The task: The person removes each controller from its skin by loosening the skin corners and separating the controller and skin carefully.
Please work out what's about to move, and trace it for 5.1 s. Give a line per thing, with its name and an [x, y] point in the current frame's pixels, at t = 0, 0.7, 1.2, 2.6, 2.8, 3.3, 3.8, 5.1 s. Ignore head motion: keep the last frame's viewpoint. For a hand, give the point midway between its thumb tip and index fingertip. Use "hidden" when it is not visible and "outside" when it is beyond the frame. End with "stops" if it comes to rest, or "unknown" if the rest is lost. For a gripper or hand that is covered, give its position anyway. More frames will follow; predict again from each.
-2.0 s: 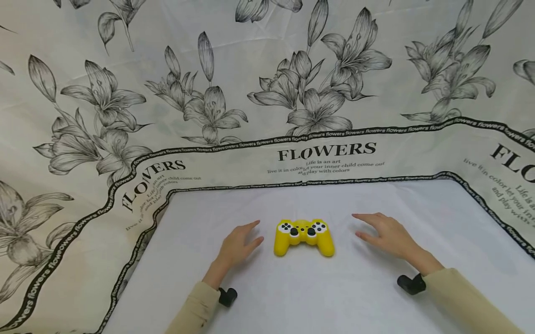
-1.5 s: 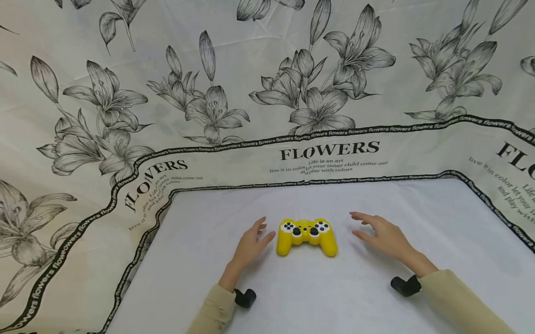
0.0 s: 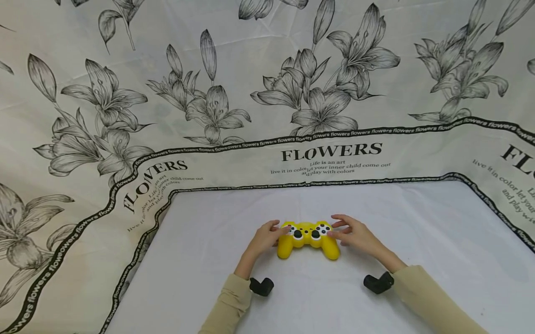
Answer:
left hand: [293, 223] [296, 230] [296, 231] [297, 236] [297, 237] [297, 240] [295, 239] [297, 225]
right hand: [337, 223] [332, 228] [332, 229] [335, 234] [335, 236] [335, 235] [336, 236] [338, 221]

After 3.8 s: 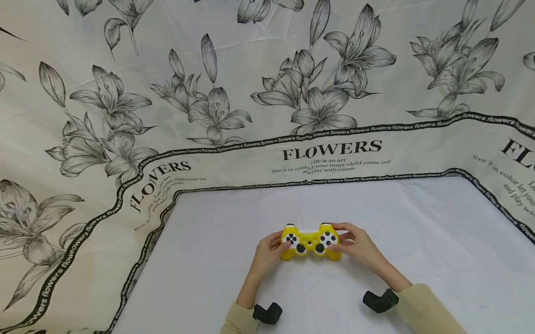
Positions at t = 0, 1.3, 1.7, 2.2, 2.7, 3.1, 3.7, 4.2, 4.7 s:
white game controller: [309, 238] [311, 227] stops
left hand: [296, 236] [298, 223] [299, 223] [302, 221] stops
right hand: [337, 232] [339, 218] [339, 218] [340, 221] [339, 221] [340, 223] [340, 219] [335, 217] [328, 220]

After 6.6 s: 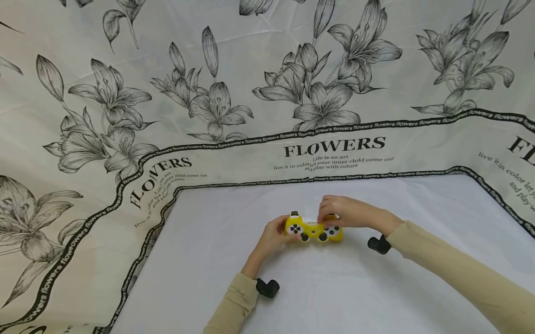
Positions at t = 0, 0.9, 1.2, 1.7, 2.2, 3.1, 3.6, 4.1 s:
right hand: [330, 226] [328, 227] [329, 226] [329, 220] [333, 223] [331, 228] [336, 224] [340, 224]

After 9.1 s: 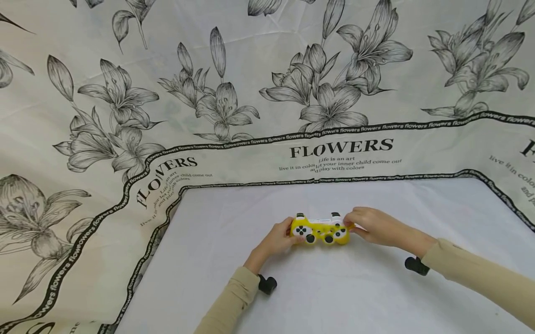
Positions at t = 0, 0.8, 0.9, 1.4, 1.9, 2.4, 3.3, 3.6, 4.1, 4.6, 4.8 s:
left hand: [312, 228] [311, 228] [311, 228] [310, 227] [311, 228] [312, 230] [311, 230] [311, 228] [307, 225] [301, 221] [299, 218]
right hand: [355, 229] [356, 233] [356, 235] [357, 240] [360, 241] [355, 240] [353, 230] [349, 224] [345, 221] stops

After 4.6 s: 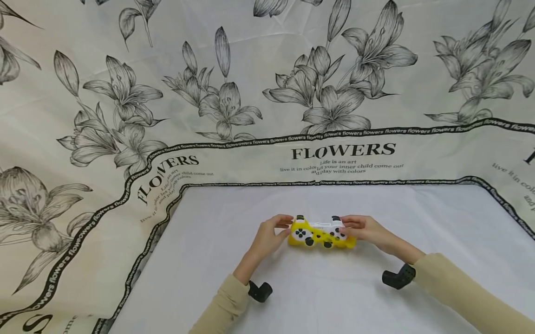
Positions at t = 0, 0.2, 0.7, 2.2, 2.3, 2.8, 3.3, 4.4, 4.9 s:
left hand: [300, 222] [299, 220] [315, 221] [324, 229] [323, 230] [320, 232] [318, 233] [322, 231] [321, 242]

